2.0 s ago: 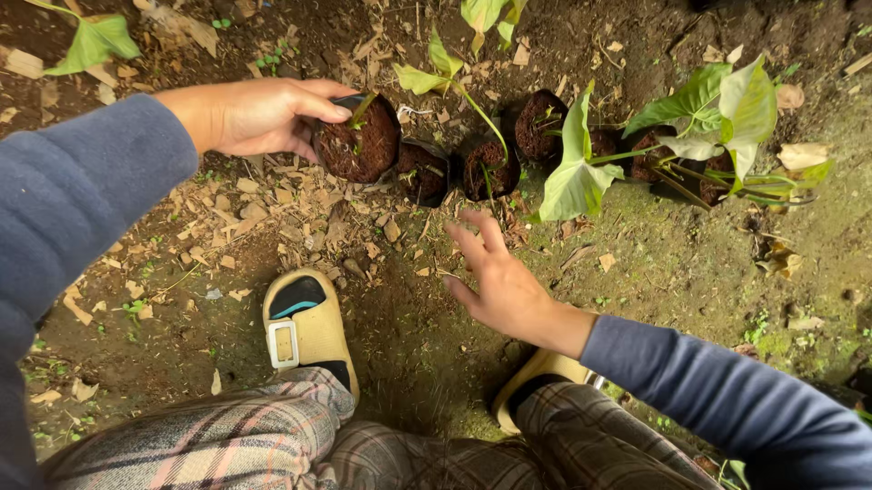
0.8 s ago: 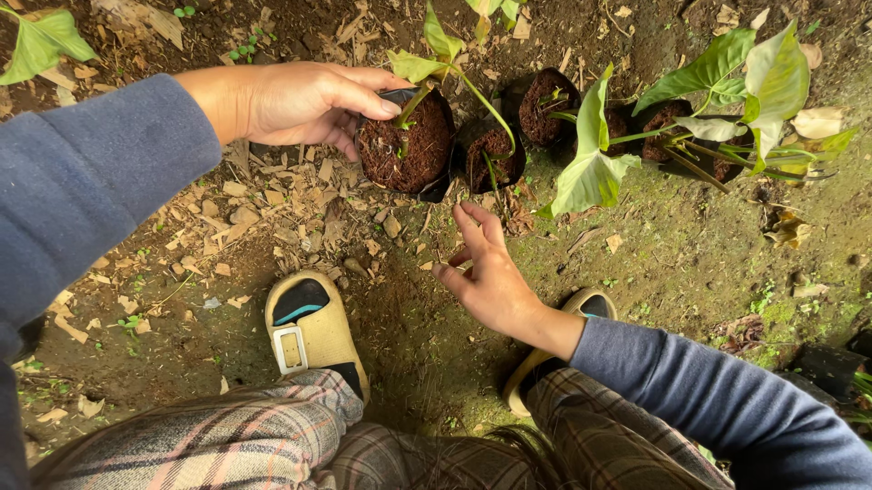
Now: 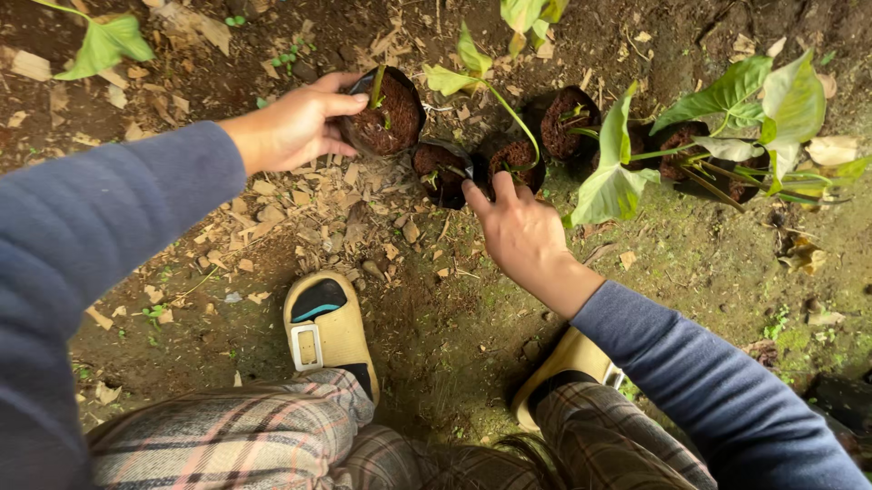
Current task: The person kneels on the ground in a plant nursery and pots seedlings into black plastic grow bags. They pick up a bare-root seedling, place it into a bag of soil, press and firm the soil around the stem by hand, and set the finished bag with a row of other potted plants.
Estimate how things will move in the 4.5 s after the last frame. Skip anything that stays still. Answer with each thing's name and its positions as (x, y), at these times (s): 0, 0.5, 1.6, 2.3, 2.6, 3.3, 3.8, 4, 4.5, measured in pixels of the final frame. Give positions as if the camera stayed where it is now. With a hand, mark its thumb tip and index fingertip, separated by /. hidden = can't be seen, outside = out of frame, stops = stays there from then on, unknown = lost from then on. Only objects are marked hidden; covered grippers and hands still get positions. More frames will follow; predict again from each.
black grow bag with a short leafless cutting: (383, 113) (374, 130) (274, 124) (41, 382) outside (115, 405) (111, 398) (113, 393) (131, 387)
pair of small black grow bags with a sprout and a thin-stemmed seedling: (477, 169) (470, 161) (340, 221) (302, 279) (182, 335) outside outside outside outside
left hand: (366, 101)/(370, 86) (355, 120)/(345, 97) (233, 151)/(225, 163) outside/(17, 465) outside (120, 435)/(129, 427) (102, 434)/(114, 432) (109, 430)/(121, 429) (120, 431)/(140, 428)
right hand: (500, 220)/(473, 183) (490, 199)/(479, 187) (393, 216)/(391, 213) (324, 236)/(318, 235) (213, 286)/(203, 285) outside outside (6, 447)/(1, 447) (83, 435)/(73, 437)

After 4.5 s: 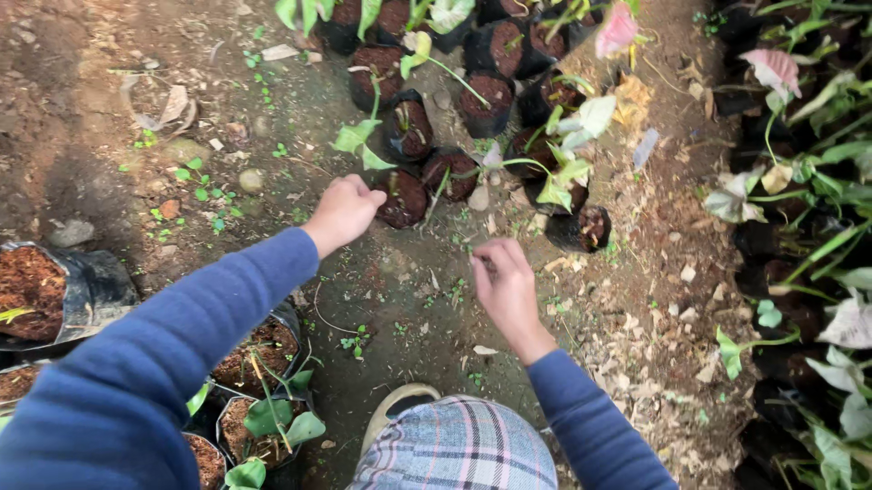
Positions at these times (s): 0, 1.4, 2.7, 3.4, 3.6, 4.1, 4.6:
pair of black grow bags with a broad pale green leaf: outside outside outside outside (754, 346) (492, 80) outside
pair of black grow bags with variegated leaves and cut stalks: outside outside outside outside (720, 405) (648, 125) outside
left hand: (378, 197)/(363, 202) outside outside (815, 455)/(798, 444) (773, 248)/(741, 243) (465, 4)/(443, 23) outside
right hand: (473, 255)/(476, 251) outside outside outside (783, 435)/(778, 427) (717, 108)/(713, 106) (780, 4)/outside

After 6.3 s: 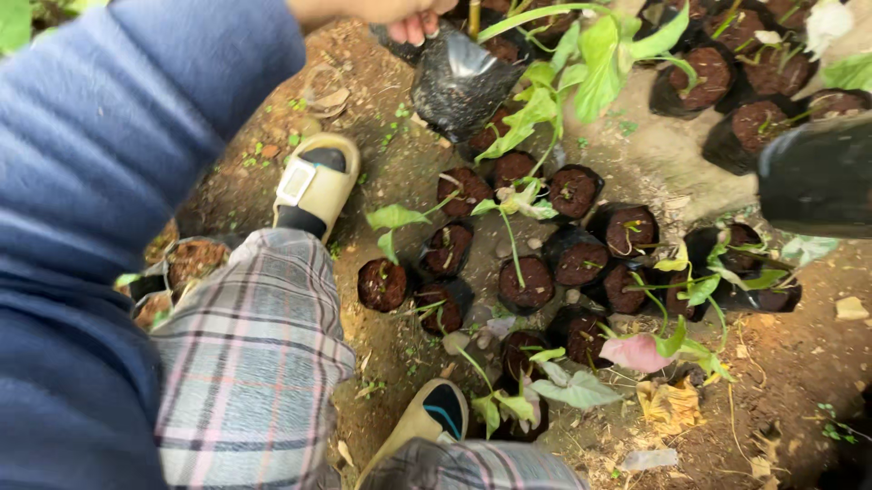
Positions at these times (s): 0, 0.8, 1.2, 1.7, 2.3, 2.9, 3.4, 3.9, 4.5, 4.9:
pair of black grow bags with a broad pale green leaf: (463, 75) outside outside outside outside outside stops
pair of black grow bags with variegated leaves and cut stalks: (817, 174) outside outside outside outside outside outside outside outside outside
left hand: (453, 3)/(443, 24) outside outside outside outside outside outside outside outside outside
right hand: (853, 218)/(858, 220) outside outside outside outside outside outside outside outside outside

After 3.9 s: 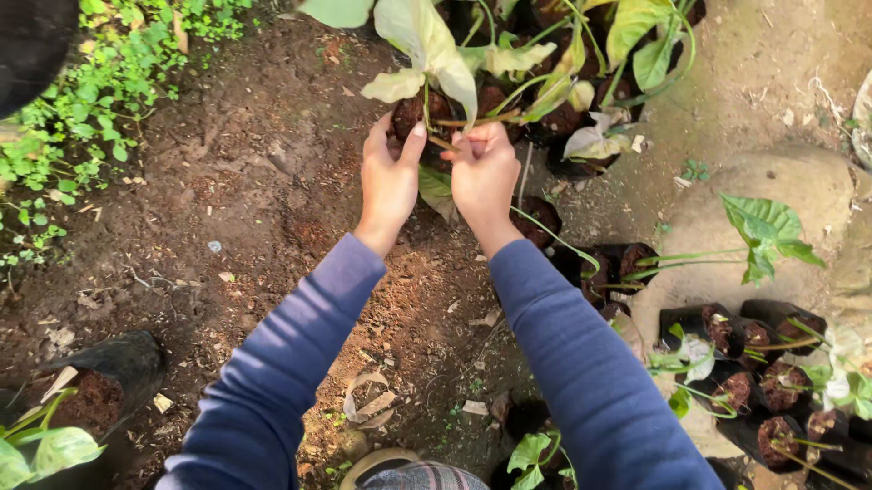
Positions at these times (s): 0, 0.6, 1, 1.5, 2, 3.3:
pair of black grow bags with variegated leaves and cut stalks: (452, 114) (464, 108) (477, 96) stops
black grow bag with a bare pale stick: (537, 220) (537, 220) (537, 220) (537, 220) (530, 221) (527, 158)
black grow bag with a tiny shoot: (531, 287) (531, 287) (531, 287) (531, 287) (531, 287) (509, 254)
left hand: (422, 124)/(401, 105) (407, 85)/(396, 71) (447, 40)/(408, 26) (453, 143)/(440, 109) (521, 228)/(498, 239) (496, 242)/(497, 221)
right hand: (459, 128)/(468, 134) (450, 139)/(474, 131) (450, 143)/(482, 123) (449, 266)/(456, 249) (514, 331)/(501, 328) (462, 353)/(459, 333)

